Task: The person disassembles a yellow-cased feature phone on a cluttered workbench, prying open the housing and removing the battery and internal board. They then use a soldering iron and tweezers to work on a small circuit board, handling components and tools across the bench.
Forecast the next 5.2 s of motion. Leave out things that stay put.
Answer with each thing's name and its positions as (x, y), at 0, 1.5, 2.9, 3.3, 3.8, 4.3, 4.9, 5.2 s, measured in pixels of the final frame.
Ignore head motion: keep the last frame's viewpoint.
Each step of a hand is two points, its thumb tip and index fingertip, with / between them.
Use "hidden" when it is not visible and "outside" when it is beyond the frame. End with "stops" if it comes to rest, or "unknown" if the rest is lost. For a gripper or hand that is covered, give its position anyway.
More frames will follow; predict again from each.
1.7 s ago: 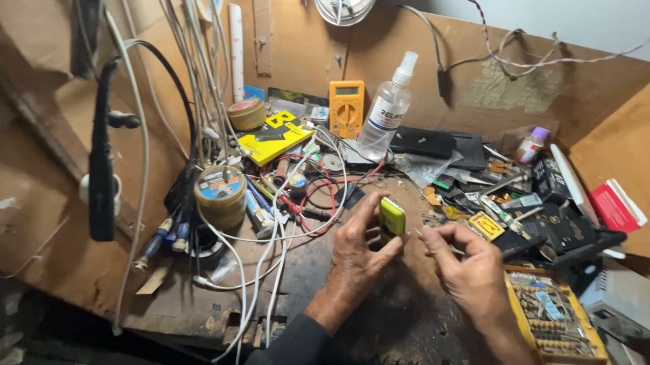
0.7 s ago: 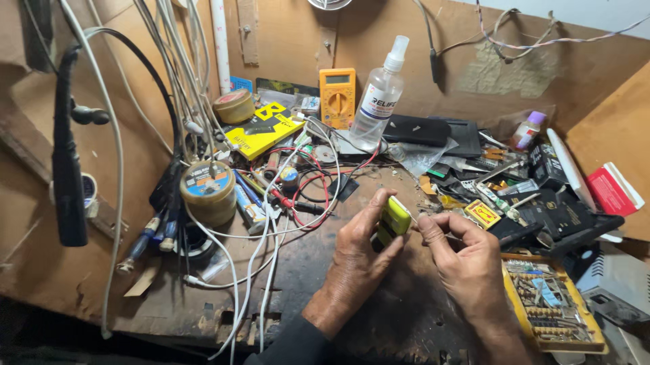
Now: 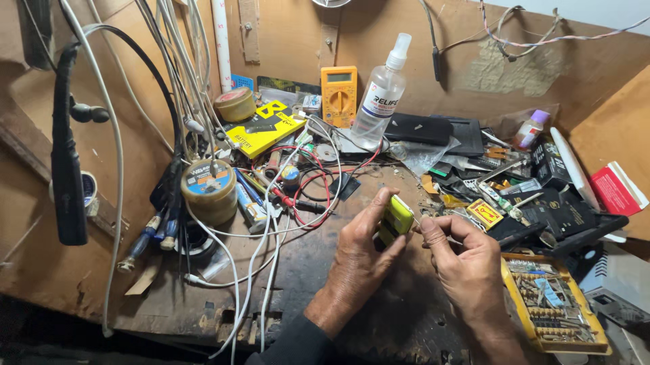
yellow phone back housing: (397, 218) (406, 213) (391, 211) (391, 210) (390, 209) (395, 215) (371, 201) (369, 201)
white phone front housing with keypad: (404, 206) (415, 204) (399, 203) (399, 202) (399, 200) (412, 207) (398, 204) (389, 197)
metal tweezers: (447, 237) (450, 233) (433, 226) (433, 226) (435, 228) hidden hidden hidden
left hand: (406, 235)/(390, 185) (401, 234)/(403, 179) (389, 231)/(389, 179) (389, 230)/(389, 178) (389, 226)/(387, 177) (391, 236)/(392, 185) (386, 214)/(369, 176) (385, 215)/(376, 183)
right hand: (426, 225)/(421, 231) (432, 225)/(428, 230) (419, 219)/(408, 216) (419, 220)/(409, 214) (414, 211)/(410, 206) (429, 198)/(433, 193) (405, 224)/(409, 213) (392, 219)/(398, 205)

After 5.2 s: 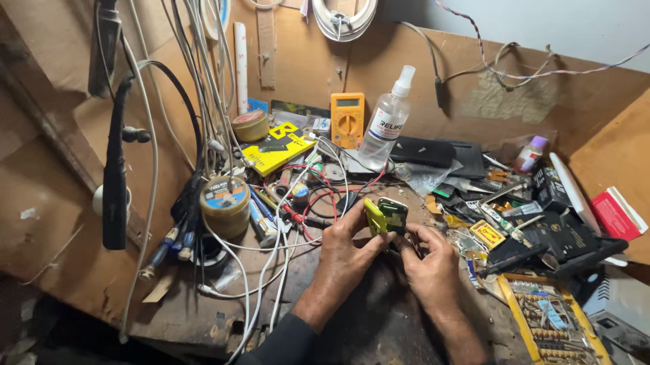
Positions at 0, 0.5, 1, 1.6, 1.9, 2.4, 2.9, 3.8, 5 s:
yellow phone back housing: (376, 220) (369, 226) (372, 239) (400, 233) (414, 208) (411, 200) stops
white phone front housing with keypad: (394, 217) (389, 229) (395, 226) (446, 253) (448, 266) (414, 295) (410, 273) (404, 257) (376, 240)
teal phone circuit board with screen: (393, 218) (385, 228) (396, 225) (450, 253) (452, 264) (415, 287) (407, 265) (402, 248) (371, 240)
metal tweezers: hidden hidden hidden (501, 273) (499, 286) (452, 285) (453, 289) (440, 282) (403, 257)
left hand: (390, 234)/(382, 203) (381, 236)/(379, 221) (370, 235)/(374, 223) (388, 225)/(386, 216) (417, 223)/(396, 200) (388, 295)/(411, 256) (397, 286)/(394, 252) (403, 260)/(396, 237) (365, 219)/(389, 231)
right hand: (397, 238)/(403, 226) (394, 243)/(400, 231) (407, 233)/(413, 230) (466, 256)/(464, 262) (471, 263)/(463, 267) (422, 265)/(418, 279) (431, 273)/(420, 262) (417, 263)/(408, 247) (365, 258)/(380, 236)

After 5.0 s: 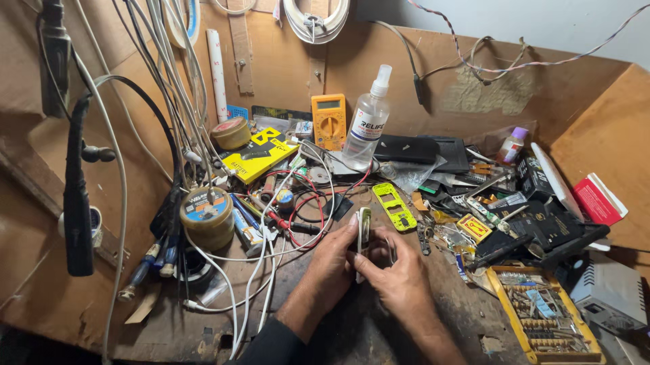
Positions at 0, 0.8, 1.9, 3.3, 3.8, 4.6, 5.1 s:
white phone front housing with keypad: (364, 241) (410, 218) (400, 211) stops
teal phone circuit board with screen: (360, 241) (354, 249) (358, 254) (358, 255) (359, 253) stops
metal tweezers: (392, 255) (439, 232) (401, 236) (402, 249) (396, 242) (406, 250) (421, 254)
left hand: (353, 221)/(377, 230) (322, 217)/(365, 223) (345, 224)/(369, 228) (348, 225)/(377, 232) (346, 224)/(371, 227) (347, 225)/(371, 228) (374, 232)/(373, 230)
right hand: (355, 259)/(368, 236) (402, 226)/(411, 226) (377, 229)/(373, 226) (404, 240)/(393, 251) (367, 239)/(375, 232) (386, 246)/(382, 245) (426, 258)/(413, 249)

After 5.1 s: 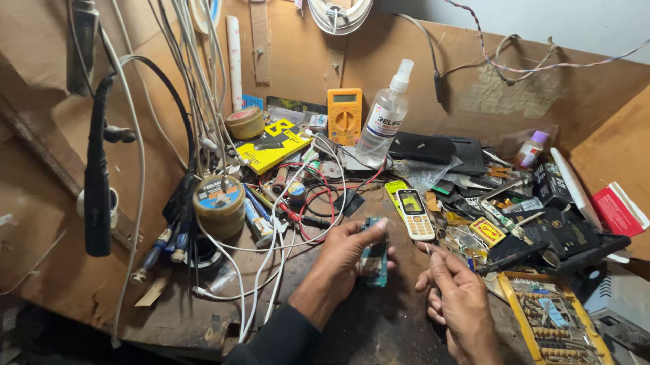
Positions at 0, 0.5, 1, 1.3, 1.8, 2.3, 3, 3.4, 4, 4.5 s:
teal phone circuit board with screen: (373, 251) (377, 259) (376, 262) (377, 264) (377, 265) (380, 261) (367, 234) (362, 227) stops
metal tweezers: (431, 255) (420, 248) (411, 243) (410, 245) (410, 244) (420, 244) (416, 264) (423, 252) (417, 258) (419, 260)
left hand: (384, 230)/(383, 228) (384, 254)/(383, 221) (386, 256)/(385, 222) (386, 257)/(385, 222) (385, 257)/(384, 223) (383, 255)/(375, 232) (380, 239)/(372, 229) (370, 229)/(346, 200) stops
right hand: (436, 260)/(423, 250) (406, 243)/(405, 244) (390, 234)/(393, 238) (390, 235)/(393, 239) (388, 233)/(392, 240) (401, 230)/(400, 236) (401, 243)/(404, 251) (414, 239)/(400, 239) (402, 250)/(396, 247) (401, 251)/(396, 248)

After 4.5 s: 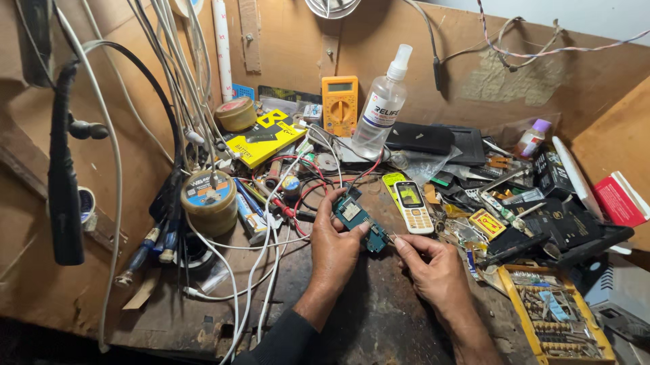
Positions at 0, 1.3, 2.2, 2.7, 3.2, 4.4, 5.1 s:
teal phone circuit board with screen: (360, 223) (361, 220) (364, 245) (367, 257) (367, 255) (367, 213) (371, 225)
left hand: (366, 226)/(346, 190) (367, 224)/(347, 188) (368, 249)/(352, 218) (374, 279)/(361, 243) (377, 272)/(356, 240) (380, 225)/(358, 198) (385, 237)/(378, 204)
right hand: (400, 244)/(394, 241) (392, 233)/(389, 240) (407, 230)/(399, 247) (405, 238)/(399, 255) (405, 241)/(397, 253) (407, 237)/(395, 248) (404, 211)/(394, 225)

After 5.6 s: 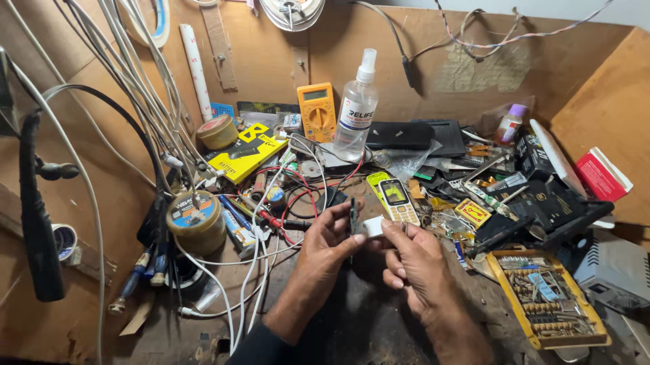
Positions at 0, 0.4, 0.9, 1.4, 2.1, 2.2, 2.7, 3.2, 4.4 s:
teal phone circuit board with screen: (357, 226) (345, 228) (346, 233) (348, 233) (349, 240) (349, 241) (363, 222) (372, 229) (362, 232)
metal tweezers: (405, 235) (390, 249) (392, 254) (394, 255) (397, 261) (400, 262) (408, 264) (413, 264) (417, 253)
left hand: (362, 237)/(357, 204) (329, 220)/(342, 204) (322, 218)/(340, 208) (322, 218)/(341, 209) (331, 220)/(348, 220) (339, 221)/(352, 222) (362, 239)/(360, 218) (354, 238)/(363, 223) (351, 252)/(345, 219)
right hand: (389, 224)/(384, 234) (376, 241)/(373, 249) (380, 245)/(375, 255) (383, 246)/(376, 255) (379, 252)/(378, 257) (381, 254)/(379, 260) (388, 253)/(383, 258) (398, 244)/(387, 255) (397, 239)/(395, 247)

